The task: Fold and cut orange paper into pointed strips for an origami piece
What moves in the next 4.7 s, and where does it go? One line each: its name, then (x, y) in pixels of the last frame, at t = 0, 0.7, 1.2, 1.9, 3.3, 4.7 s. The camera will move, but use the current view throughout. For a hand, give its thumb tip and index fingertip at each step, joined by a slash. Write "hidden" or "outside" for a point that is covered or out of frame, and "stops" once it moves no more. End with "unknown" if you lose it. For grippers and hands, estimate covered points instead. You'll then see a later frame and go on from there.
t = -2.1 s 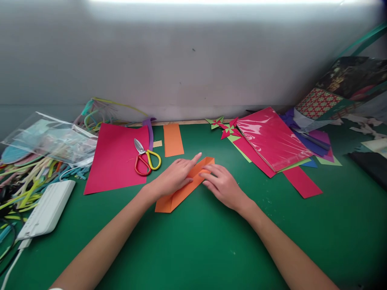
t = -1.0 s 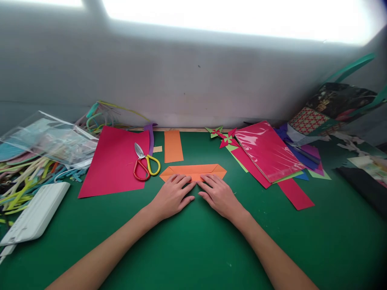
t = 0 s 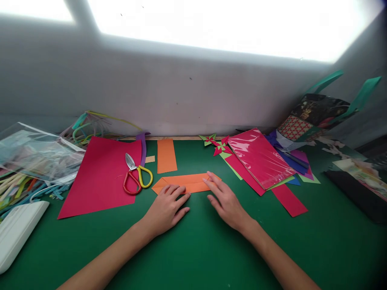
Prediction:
folded orange paper strip with pointed ends: (186, 183) (187, 183) (187, 184) (188, 183) (191, 181) (202, 224)
left hand: (188, 207)/(191, 195) (170, 207)/(178, 197) (157, 211)/(165, 199) (182, 204)/(186, 195) (181, 182)/(188, 178) (211, 201)/(207, 207)
right hand: (210, 195)/(203, 180) (193, 210)/(189, 189) (193, 210)/(188, 190) (196, 205)/(189, 192) (235, 188)/(227, 192) (218, 186)/(215, 189)

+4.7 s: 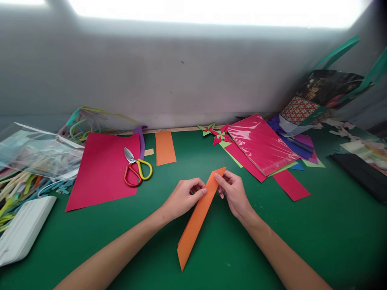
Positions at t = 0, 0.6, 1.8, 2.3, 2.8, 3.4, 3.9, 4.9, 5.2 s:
folded orange paper strip with pointed ends: (201, 211) (205, 214) (209, 174) (208, 181) (204, 185) (203, 186) (201, 183) (198, 194) (195, 200)
left hand: (208, 189)/(205, 195) (209, 195)/(207, 201) (185, 174)/(184, 178) (192, 182)/(191, 185) (197, 185)/(196, 192) (195, 186)/(192, 193) (194, 184)/(191, 191) (202, 181)/(196, 188) (199, 176)/(193, 185)
right hand: (216, 174)/(213, 178) (216, 175)/(215, 178) (223, 170)/(223, 172) (217, 172)/(216, 177) (201, 186)/(203, 192) (229, 167)/(225, 172) (235, 163)/(227, 170) (206, 181)/(203, 177) (201, 185)/(197, 187)

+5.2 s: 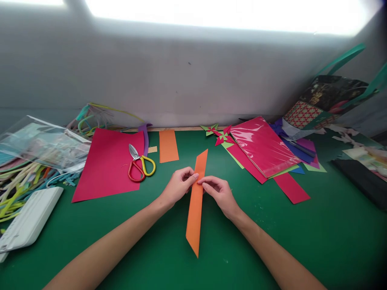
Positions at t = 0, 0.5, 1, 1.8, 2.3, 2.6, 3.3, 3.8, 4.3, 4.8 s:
folded orange paper strip with pointed ends: (197, 197) (182, 176) (193, 198) (210, 166) (203, 172) (200, 175) (201, 176) (198, 175) (192, 177) (190, 172)
left hand: (201, 174)/(195, 183) (179, 156)/(173, 165) (195, 169)/(189, 179) (206, 166)/(201, 180) (200, 170)/(193, 182) (197, 167)/(192, 181) (200, 170)/(199, 180) (194, 168)/(194, 157) (198, 169)/(198, 182) (191, 162)/(191, 177)
right hand: (203, 183)/(199, 185) (201, 193)/(191, 206) (203, 187)/(198, 179) (218, 165)/(218, 180) (208, 167)/(210, 179) (204, 169)/(204, 182) (202, 171)/(201, 180) (201, 171)/(197, 185) (200, 174)/(200, 188) (198, 175)/(200, 190)

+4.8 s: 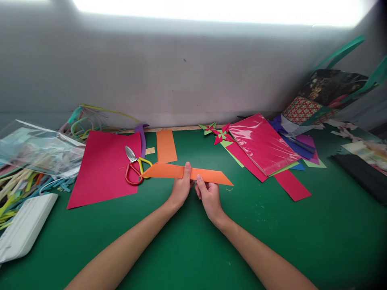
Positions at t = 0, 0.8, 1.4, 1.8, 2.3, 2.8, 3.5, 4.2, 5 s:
folded orange paper strip with pointed ends: (189, 173) (190, 176) (191, 175) (191, 175) (196, 172) (197, 177) (199, 175) (201, 173) (197, 177)
left hand: (189, 163)/(190, 178) (203, 175)/(191, 183) (203, 172)/(192, 183) (201, 169)/(192, 180) (207, 185)/(199, 186) (206, 195)/(197, 197) (205, 196)/(203, 191) (204, 183)/(202, 187) (191, 158)/(192, 158)
right hand: (197, 176)/(200, 191) (199, 184)/(197, 184) (199, 184)/(197, 185) (199, 184)/(197, 185) (201, 182)/(202, 184) (199, 179)/(199, 182) (202, 175)/(201, 180) (204, 178)/(201, 179) (198, 178)/(196, 178)

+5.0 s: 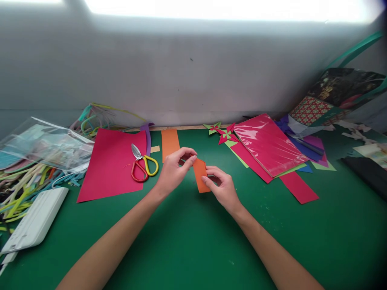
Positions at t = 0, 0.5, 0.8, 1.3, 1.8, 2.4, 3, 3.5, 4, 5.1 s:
folded orange paper strip with pointed ends: (201, 176) (204, 176) (206, 180) (209, 181) (210, 182) (210, 181) (210, 181) (209, 181) (203, 178) (223, 163)
left hand: (197, 157)/(197, 157) (198, 159)/(197, 159) (201, 162)/(201, 164) (202, 164)/(203, 164) (202, 165)/(203, 162) (201, 165)/(202, 164) (200, 165)/(200, 165) (201, 165)/(200, 164) (196, 161)/(194, 162) (219, 185)/(217, 177)
right hand: (203, 177)/(200, 176) (206, 174)/(207, 160) (208, 170)/(206, 170) (210, 170)/(207, 170) (211, 170)/(208, 165) (210, 170)/(207, 166) (210, 170)/(208, 166) (210, 171)/(209, 166) (204, 175)/(202, 174) (226, 162)/(227, 165)

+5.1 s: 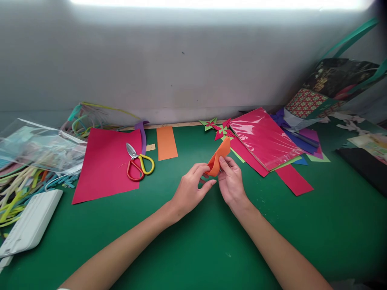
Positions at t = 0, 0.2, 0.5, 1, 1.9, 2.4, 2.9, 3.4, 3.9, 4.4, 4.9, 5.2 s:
folded orange paper strip with pointed ends: (218, 159) (218, 160) (217, 160) (209, 163) (213, 170) (203, 181) (204, 183) (204, 183) (200, 180) stops
left hand: (214, 181)/(213, 173) (211, 178)/(211, 179) (213, 179)/(206, 162) (208, 172)/(200, 178) (214, 178)/(213, 178) (201, 164)/(199, 169) (200, 162)/(199, 165) (199, 162)/(199, 165) (197, 159)/(195, 162) stops
right hand: (221, 157)/(222, 161) (220, 158)/(221, 161) (220, 158)/(221, 162) (214, 163)/(215, 167) (220, 158)/(218, 161) (202, 169)/(199, 169) (203, 169)/(200, 171) (203, 169)/(200, 169) stops

